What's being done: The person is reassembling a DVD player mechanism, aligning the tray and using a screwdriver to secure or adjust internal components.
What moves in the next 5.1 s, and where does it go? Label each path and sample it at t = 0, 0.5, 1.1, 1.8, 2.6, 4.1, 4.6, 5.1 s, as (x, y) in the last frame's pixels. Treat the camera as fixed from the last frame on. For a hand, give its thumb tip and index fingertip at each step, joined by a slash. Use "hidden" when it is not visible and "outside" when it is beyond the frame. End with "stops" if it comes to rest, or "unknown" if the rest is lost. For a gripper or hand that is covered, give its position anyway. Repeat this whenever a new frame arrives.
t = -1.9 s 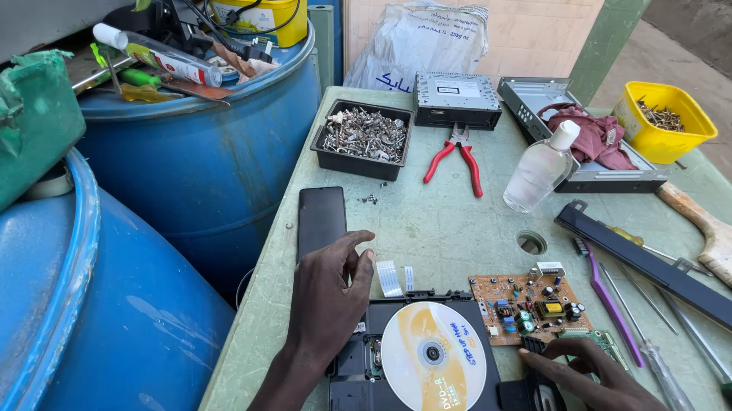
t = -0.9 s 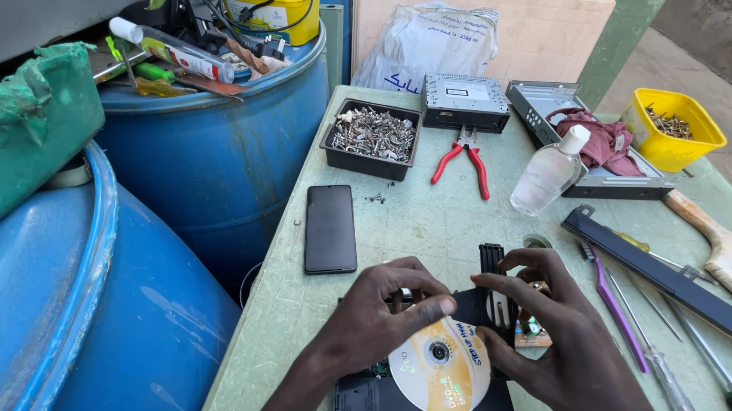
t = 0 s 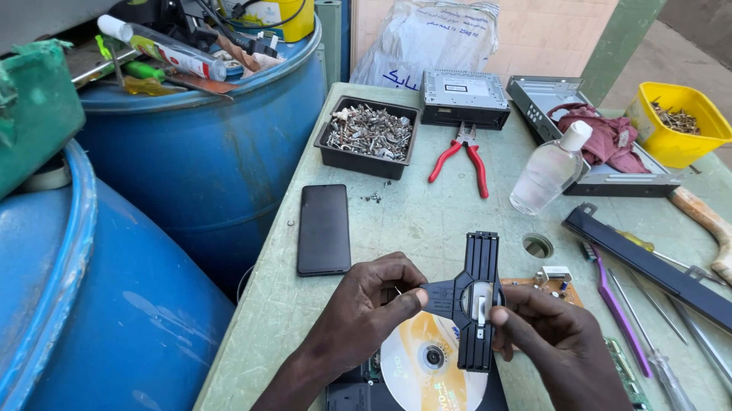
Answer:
black plastic disc clamp bracket: (478, 301) (486, 305) (489, 311) (455, 295) (459, 308) (445, 349) (456, 340) (442, 345)
left hand: (426, 294)/(427, 303) (437, 302)/(438, 310) (437, 302)/(437, 310) (402, 277)/(406, 294) (408, 282)/(410, 300) (397, 270)/(400, 279) (427, 315)/(432, 320) (415, 326)/(423, 327)
right hand: (495, 314)/(479, 302) (494, 309)/(485, 304) (502, 315)/(486, 308) (491, 330)/(497, 252) (479, 342)/(485, 289) outside/(453, 284) outside/(467, 267) outside/(449, 277)

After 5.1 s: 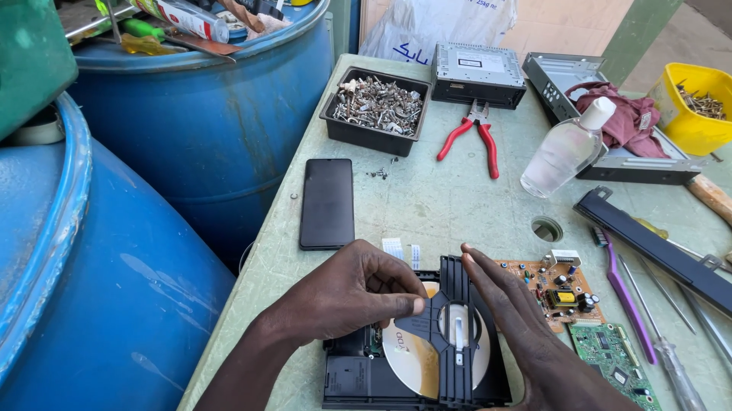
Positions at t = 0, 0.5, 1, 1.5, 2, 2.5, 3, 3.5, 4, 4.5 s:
black plastic disc clamp bracket: (455, 326) (477, 308) (508, 300) (493, 314) (487, 302) (474, 282) (470, 282) (473, 303) (467, 313) (436, 340)
left hand: (428, 306)/(435, 307) (434, 267)/(450, 264) (447, 271)/(452, 269) (458, 280)/(458, 277) (448, 269)/(453, 262) (426, 245)/(442, 248) (420, 267)/(442, 267) (425, 274)/(446, 277) (423, 280)/(441, 264) (406, 369)/(412, 316)
right hand: (462, 410)/(464, 257) (488, 393)/(493, 239) (580, 318)/(471, 279) (591, 284)/(507, 278) (584, 295)/(508, 274) (522, 331)/(486, 279) (508, 328)/(525, 229) (457, 404)/(505, 239) (451, 395)/(494, 242) outside/(439, 273)

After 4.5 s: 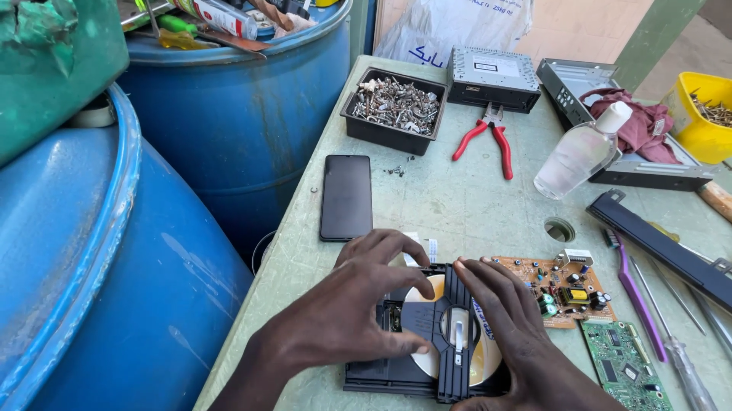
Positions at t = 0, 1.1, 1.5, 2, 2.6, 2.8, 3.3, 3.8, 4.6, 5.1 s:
left hand: (427, 354)/(433, 305) (443, 348)/(441, 307) (440, 349)/(438, 306) (436, 346)/(432, 304) (433, 350)/(434, 302) (434, 349)/(432, 306) (431, 351)/(428, 309) (432, 352)/(427, 313) (434, 350)/(432, 311) (431, 340)/(434, 299)
right hand: (452, 408)/(457, 266) (477, 352)/(482, 247) (474, 349)/(469, 259) (464, 355)/(456, 266) (463, 358)/(460, 265) (462, 358)/(464, 261) (457, 356)/(461, 263) (459, 357)/(451, 273) (456, 363)/(448, 281) (461, 353)/(452, 273)

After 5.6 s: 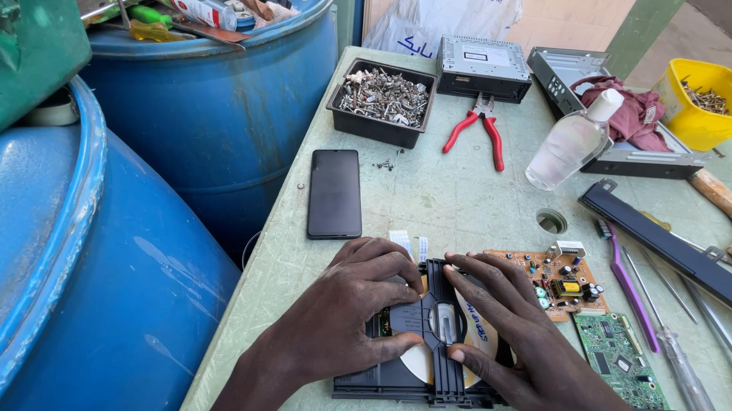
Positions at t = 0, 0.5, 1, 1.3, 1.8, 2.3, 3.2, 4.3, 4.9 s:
black plastic disc clamp bracket: (444, 324) (446, 325) (442, 324) (444, 325) (450, 328) (448, 329) (413, 333) (397, 306) (394, 318)
black DVD drive mechanism: (421, 330) (421, 330) (421, 330) (421, 330) (421, 330) (421, 330) (405, 331) (395, 322) (397, 319)
white and yellow DVD disc: (444, 326) (444, 326) (444, 326) (444, 326) (444, 326) (444, 326) (418, 338) (408, 331) (409, 329)
left hand: (425, 342)/(424, 302) (426, 345)/(428, 301) (419, 346)/(414, 307) (421, 346)/(418, 307) outside/(419, 298) (457, 410)/(412, 305) (377, 401)/(413, 295) (419, 320)/(422, 261) (414, 332)/(425, 277)
right hand: (452, 354)/(442, 271) (448, 356)/(438, 273) (447, 363)/(436, 275) (441, 362)/(440, 263) (449, 364)/(448, 259) (445, 367)/(444, 257) (455, 292)/(438, 284) (454, 290)/(437, 285) (464, 283)/(443, 277)

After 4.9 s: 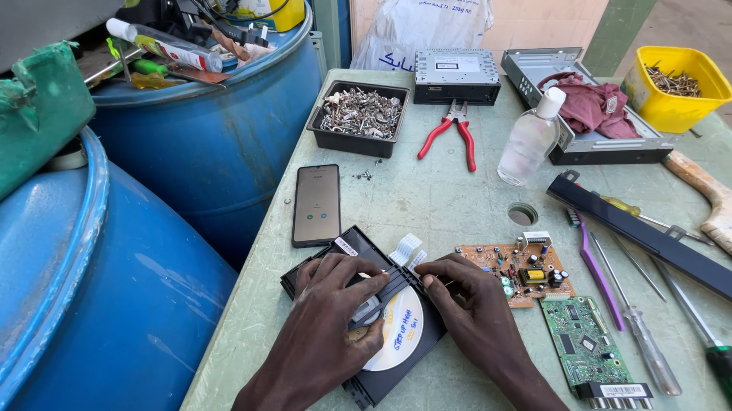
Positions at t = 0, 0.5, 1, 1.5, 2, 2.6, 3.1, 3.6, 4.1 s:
left hand: (381, 322)/(390, 273) (388, 324)/(396, 277) (389, 322)/(395, 276) (393, 328)/(398, 278) (394, 323)/(398, 276) (394, 326)/(400, 272) (394, 329)/(388, 241) (391, 319)/(390, 264) (391, 322)/(392, 271)

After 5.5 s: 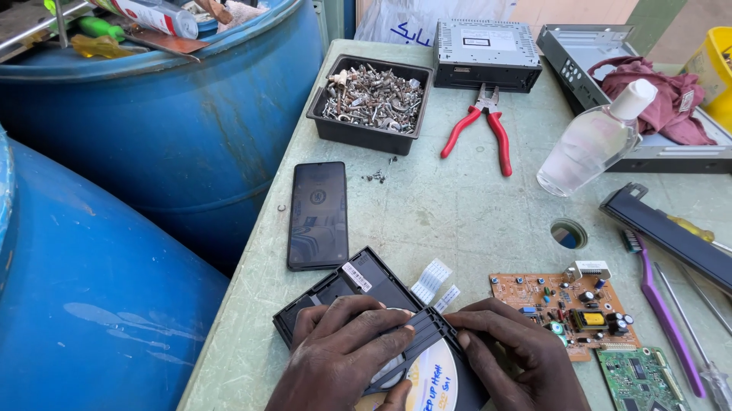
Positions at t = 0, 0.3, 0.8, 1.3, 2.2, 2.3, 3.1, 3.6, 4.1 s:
black plastic disc clamp bracket: (389, 363) (389, 360) (384, 360) (376, 366) (458, 359) (465, 361) (460, 352) (470, 352) (429, 378)
left hand: (405, 376)/(413, 333) (406, 374)/(413, 332) (404, 374)/(411, 331) (403, 381)/(403, 322) (277, 370)/(305, 313) (283, 407)/(294, 358) outside outside outside/(342, 377)
right hand: (460, 335)/(438, 324) (459, 335)/(438, 322) (460, 334)/(439, 321) (462, 338)/(439, 326) (475, 357)/(473, 291) (483, 357)/(503, 264) (481, 343)/(501, 284) (505, 341)/(519, 294) (463, 370)/(466, 303)

